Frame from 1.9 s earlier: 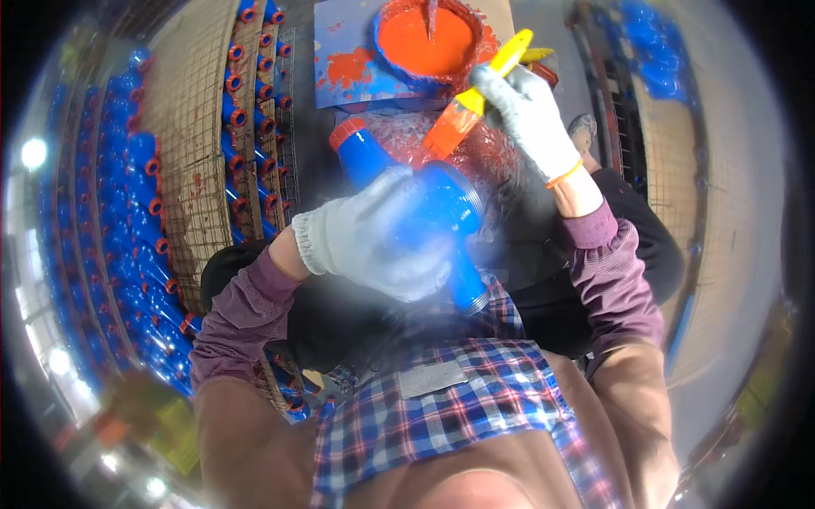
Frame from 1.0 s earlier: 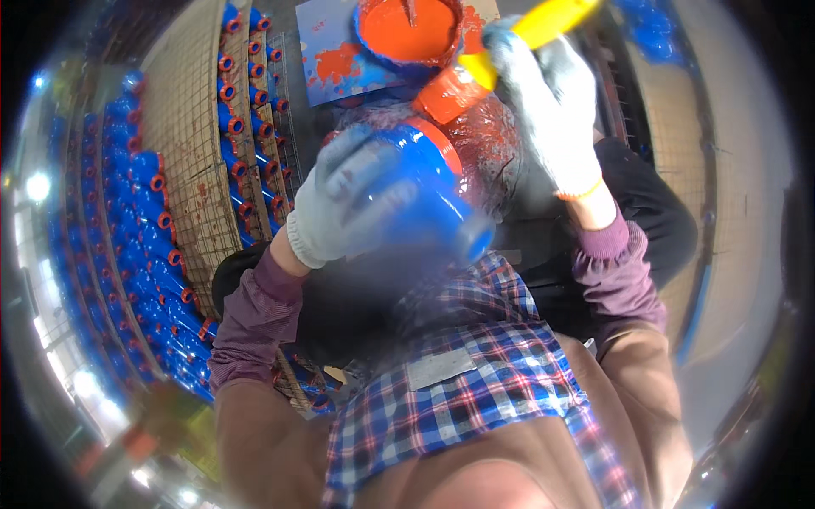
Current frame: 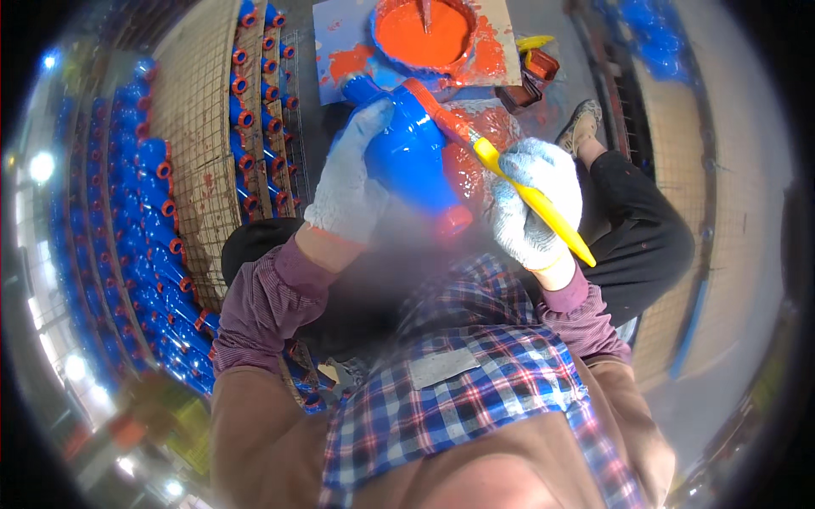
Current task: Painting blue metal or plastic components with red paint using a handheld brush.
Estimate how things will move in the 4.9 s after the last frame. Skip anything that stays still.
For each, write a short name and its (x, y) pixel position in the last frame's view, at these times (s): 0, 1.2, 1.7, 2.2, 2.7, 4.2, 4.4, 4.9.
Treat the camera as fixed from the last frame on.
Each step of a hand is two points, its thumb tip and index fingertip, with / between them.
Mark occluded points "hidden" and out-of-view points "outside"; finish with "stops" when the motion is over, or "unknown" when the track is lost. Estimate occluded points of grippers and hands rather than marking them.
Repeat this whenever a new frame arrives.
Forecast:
yellow-handled paintbrush: (516, 181) (475, 63) (498, 101) (553, 126) (531, 134) (560, 134) (561, 147) (596, 112)
blue valve housing: (407, 153) (415, 167) (427, 186) (411, 206) (399, 195) (417, 187) (414, 194) (295, 122)
left hand: (382, 110)/(397, 102) (420, 198)/(427, 144) (437, 217)/(424, 147) (395, 193)/(411, 166) (383, 171)/(461, 170) (413, 205)/(420, 141) (429, 211)/(428, 150) (241, 130)/(325, 91)
right hand: (488, 184)/(496, 163) (467, 52)/(475, 54) (489, 109)/(495, 90) (553, 136)/(553, 112) (540, 152)/(542, 130) (558, 133)/(560, 115) (560, 151)/(566, 128) (605, 118)/(608, 100)

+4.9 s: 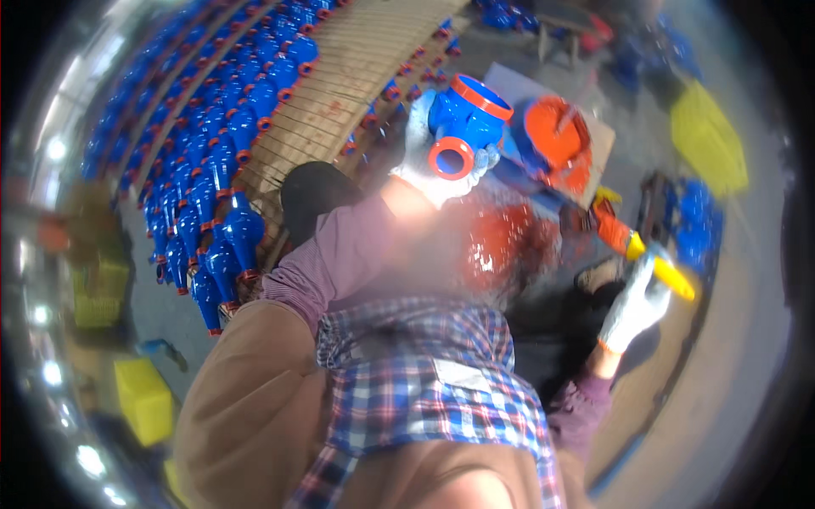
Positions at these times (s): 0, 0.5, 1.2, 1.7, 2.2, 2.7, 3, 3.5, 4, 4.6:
yellow-handled paintbrush: (643, 252) (643, 233) (638, 225) (622, 204) (690, 239) (682, 234) (677, 218) (694, 250) (716, 197) (598, 251)
blue valve housing: (466, 122) (291, 142) (254, 199) (241, 211) hidden hidden hidden hidden (265, 188) (265, 188)
blue valve housing: (699, 249) (699, 249) (699, 249) (699, 249) (699, 249) (699, 249) (699, 249) (695, 266) (589, 255) (486, 191)
left hand: (432, 92)/(497, 122) (287, 118)/(309, 107) (278, 195)/(246, 178) (266, 192)/(252, 177) (336, 149)/(304, 119) (282, 160)/(274, 155) (262, 164)/(252, 154) (305, 151)/(291, 134) (552, 179)/(586, 220) (463, 131)/(522, 173)
right hand: (647, 258)/(654, 249) (653, 241)/(660, 229) (647, 232)/(656, 225) (621, 212)/(632, 201) (677, 246)/(679, 230) (671, 239)/(672, 236) (666, 225)/(668, 235) (673, 256)/(678, 254) (670, 238)/(700, 223) (635, 273)/(606, 247)

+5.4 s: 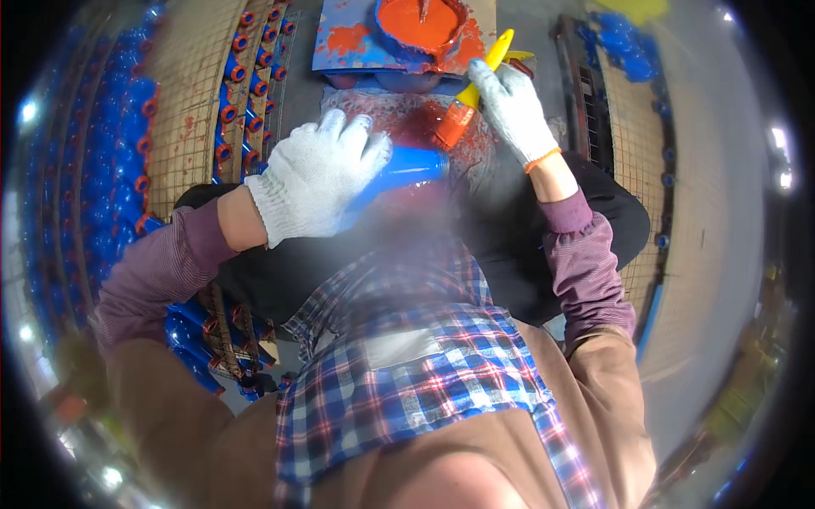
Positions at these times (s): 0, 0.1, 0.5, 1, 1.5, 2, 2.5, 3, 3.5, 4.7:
yellow-handled paintbrush: (472, 92) (463, 93) (487, 104) (510, 148) (504, 123) (533, 134) (549, 155) (537, 110) (513, 139) (565, 123)
blue valve housing: (363, 176) (357, 176) (366, 174) (361, 196) (364, 158) (385, 154) (389, 162) (373, 146) (371, 182) (347, 100)
left hand: (350, 200)/(378, 139) (349, 197)/(381, 140) (353, 201)/(372, 137) (355, 208)/(361, 179) (362, 156)/(418, 163) (300, 159)/(400, 136) (351, 244)/(370, 125) (350, 183)/(366, 118) (354, 191)/(362, 158) (272, 84)/(363, 64)
right hand: (475, 64)/(474, 85) (463, 71)/(468, 87) (476, 110)/(479, 93) (509, 156)/(503, 137) (508, 140)/(511, 121) (538, 151)/(545, 132) (554, 176)/(561, 149) (536, 109)/(534, 93) (501, 151)/(506, 127) (571, 136)/(578, 117)

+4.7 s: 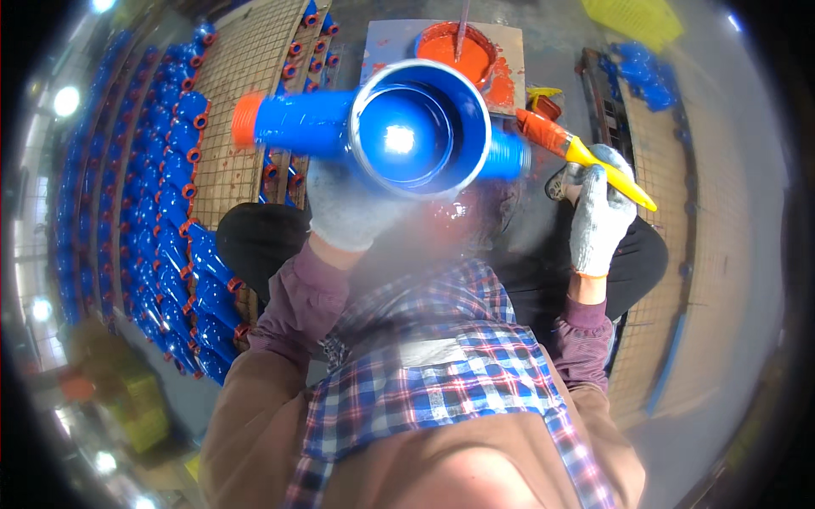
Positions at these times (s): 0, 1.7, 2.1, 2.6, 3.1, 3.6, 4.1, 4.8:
yellow-handled paintbrush: (583, 155) (515, 92) (470, 98) (529, 119) (497, 167) (553, 142) (495, 99) (526, 126)
blue valve housing: (395, 131) (416, 159) (424, 180) (424, 144) (423, 140) (419, 131) (428, 164) (420, 182)
left hand: (327, 113)/(406, 102) (411, 193)/(434, 186) (418, 208)/(445, 209) (434, 181)/(422, 110) (406, 105)/(419, 105) (384, 95)/(413, 97) (430, 189)/(445, 144) (435, 185)/(438, 153)
right hand: (589, 167)/(596, 149) (521, 77)/(518, 94) (471, 79)/(474, 92) (518, 122)/(519, 104) (484, 182)/(491, 160) (551, 144)/(546, 135) (490, 88)/(496, 86) (525, 131)/(525, 113)

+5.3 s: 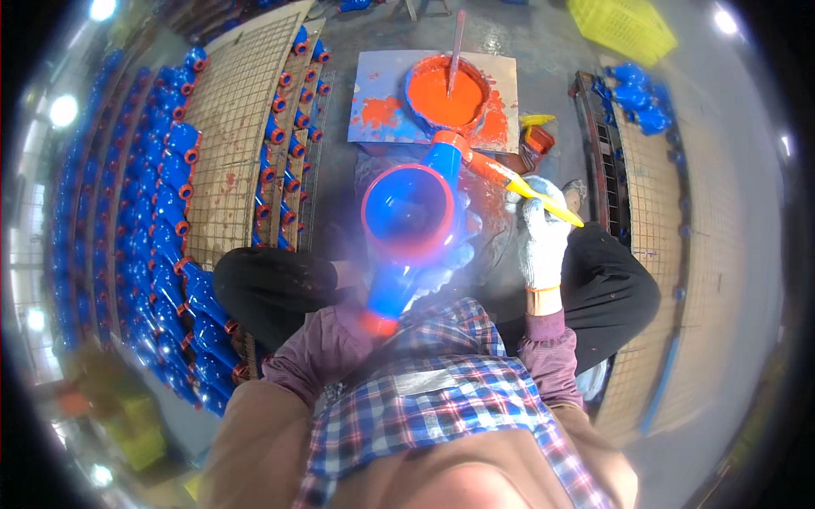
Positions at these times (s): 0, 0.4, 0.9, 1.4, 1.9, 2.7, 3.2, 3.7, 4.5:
yellow-handled paintbrush: (522, 187) (567, 216) (584, 238) (555, 264) (535, 205) (502, 109) (458, 84) (434, 101) (637, 116)
blue valve housing: (410, 229) (426, 229) (426, 225) (397, 222) (353, 194) (229, 131) (195, 108) (168, 138) hidden
left hand: (396, 206)/(453, 207) (426, 276)/(427, 178) (422, 271)/(420, 183) (354, 185)/(413, 188) (304, 183)/(383, 171) (228, 116)/(222, 110) (209, 107)/(186, 105) (184, 129)/(170, 119) (205, 188)/(187, 172)
right hand: (529, 200)/(529, 184) (579, 229)/(582, 210) (587, 242)/(594, 221) (561, 273)/(571, 248) (539, 216)/(551, 189) (505, 117)/(507, 110) (460, 93)/(464, 79) (436, 106)/(425, 88) (626, 128)/(626, 115)

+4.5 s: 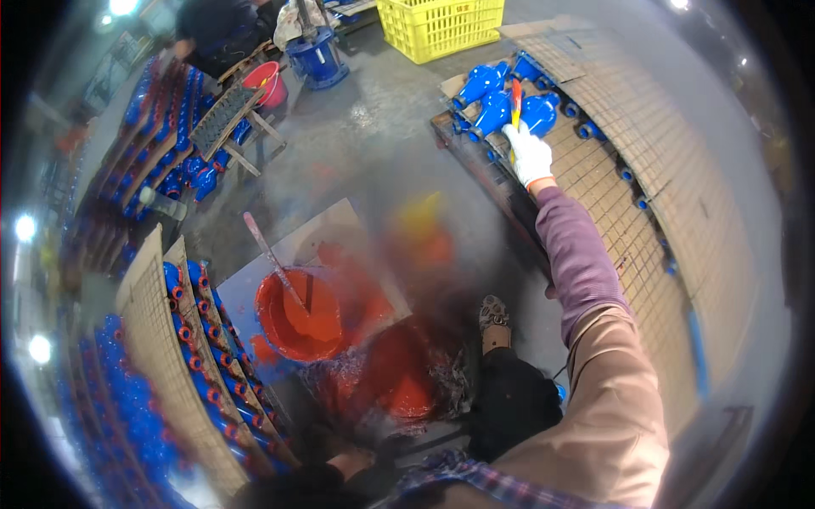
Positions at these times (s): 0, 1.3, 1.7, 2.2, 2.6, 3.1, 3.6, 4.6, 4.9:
yellow-handled paintbrush: (516, 121) (390, 375) (393, 360) (344, 308) (343, 305) (418, 347) (404, 378) (430, 467) (432, 449)
blue valve housing: (537, 117) (321, 469) (281, 475) (275, 458) (280, 453) (297, 485) (334, 493) (338, 501) (357, 503)
left hand: (192, 462)/(171, 455) (253, 446)/(316, 422) (245, 460)/(281, 422) (252, 446)/(277, 408) (231, 436)/(273, 409) (324, 488)/(284, 441) (337, 485)/(329, 458) (360, 500)/(345, 460) (313, 478)/(354, 461)
right hand: (512, 144)/(504, 130) (412, 379)/(379, 345) (399, 357)/(386, 343) (334, 312)/(343, 292) (331, 311)/(347, 291) (436, 334)/(420, 332) (390, 369)/(409, 366) (430, 469)/(417, 465) (442, 453)/(431, 445)

